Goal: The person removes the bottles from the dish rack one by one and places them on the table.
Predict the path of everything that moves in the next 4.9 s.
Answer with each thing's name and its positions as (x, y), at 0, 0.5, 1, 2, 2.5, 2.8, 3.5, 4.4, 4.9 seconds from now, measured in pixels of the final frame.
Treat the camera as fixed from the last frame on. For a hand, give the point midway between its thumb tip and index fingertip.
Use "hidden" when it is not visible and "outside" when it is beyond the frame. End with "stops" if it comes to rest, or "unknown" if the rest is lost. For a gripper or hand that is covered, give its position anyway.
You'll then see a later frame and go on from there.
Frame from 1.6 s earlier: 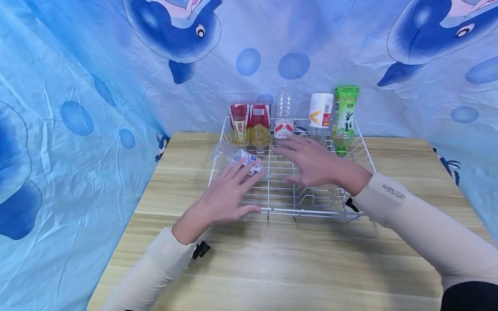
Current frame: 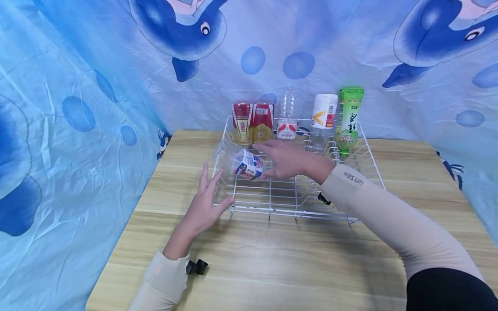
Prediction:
clear bottle with blue label: (242, 162) (242, 162) (241, 161) (240, 163) (239, 163) (240, 157) (255, 141) (282, 129) (305, 126)
right hand: (252, 161) (248, 164) (240, 163) (237, 163) (238, 165) (241, 161) (254, 145) (283, 136) (304, 130)

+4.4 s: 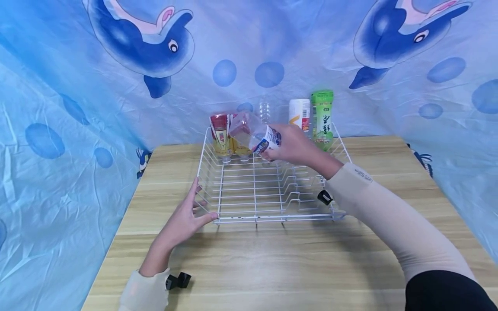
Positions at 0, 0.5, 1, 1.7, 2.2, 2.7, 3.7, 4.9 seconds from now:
clear bottle with blue label: (258, 136) (280, 132) (292, 129) (301, 130) (304, 132) (305, 134) (301, 134) (298, 143)
left hand: (201, 194) (201, 194) (203, 190) (225, 170) (248, 154) (267, 145) (288, 143) (282, 148)
right hand: (259, 143) (279, 135) (294, 131) (302, 129) (302, 134) (299, 137) (294, 138) (300, 150)

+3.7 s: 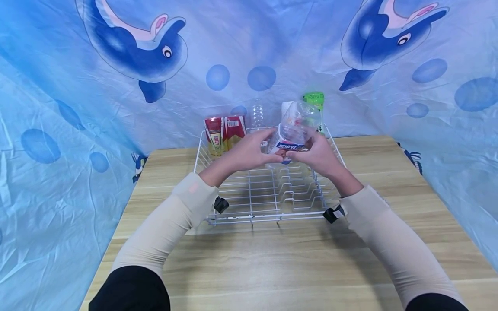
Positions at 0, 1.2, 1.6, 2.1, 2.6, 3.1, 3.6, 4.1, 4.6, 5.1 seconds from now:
clear bottle with blue label: (292, 134) (289, 142) (278, 141) (259, 142) (242, 141) (223, 141) (199, 138) (176, 135) (172, 139) (174, 152)
left hand: (280, 143) (274, 148) (263, 148) (245, 143) (226, 139) (205, 134) (181, 126) (166, 122) (171, 134) (173, 145)
right hand: (285, 138) (292, 150) (313, 162) (333, 173) stops

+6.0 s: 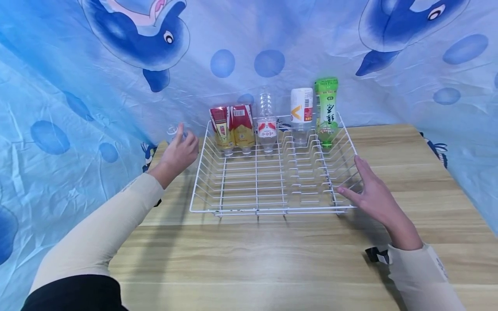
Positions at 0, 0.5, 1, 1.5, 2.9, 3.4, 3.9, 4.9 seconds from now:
clear bottle with blue label: (182, 149) (181, 150) (182, 148) (170, 136) stops
clear bottle with red and white label: (267, 123) (267, 123) (267, 123) (267, 123) (267, 123) (267, 123) (267, 123) (254, 123)
left hand: (183, 144) (184, 143) (183, 144) (196, 159) (240, 157) (251, 141) (263, 118) (266, 122)

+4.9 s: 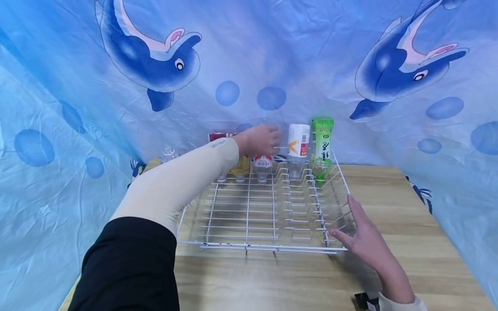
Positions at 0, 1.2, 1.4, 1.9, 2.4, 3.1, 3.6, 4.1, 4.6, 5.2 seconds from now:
clear bottle with red and white label: (263, 155) (265, 152) (265, 152) (265, 150) (267, 145) (271, 140) (279, 142) (287, 143) (295, 139) (297, 146)
left hand: (264, 149) (260, 152) (262, 152) (260, 151) (264, 145) (269, 139) (274, 137) (285, 145) (292, 144) (292, 146)

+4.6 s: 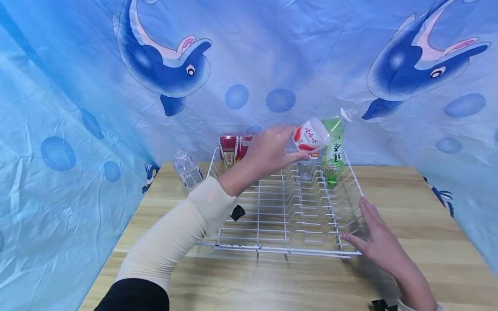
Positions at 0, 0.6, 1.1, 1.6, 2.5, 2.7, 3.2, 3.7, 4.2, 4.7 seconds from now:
clear bottle with red and white label: (303, 141) (307, 147) (308, 146) (313, 151) (318, 159) (317, 160) (316, 160) (314, 162) (318, 163) (323, 163)
left hand: (301, 145) (301, 148) (299, 145) (304, 150) (309, 159) (308, 159) (306, 160) (306, 161) (290, 161) (272, 174)

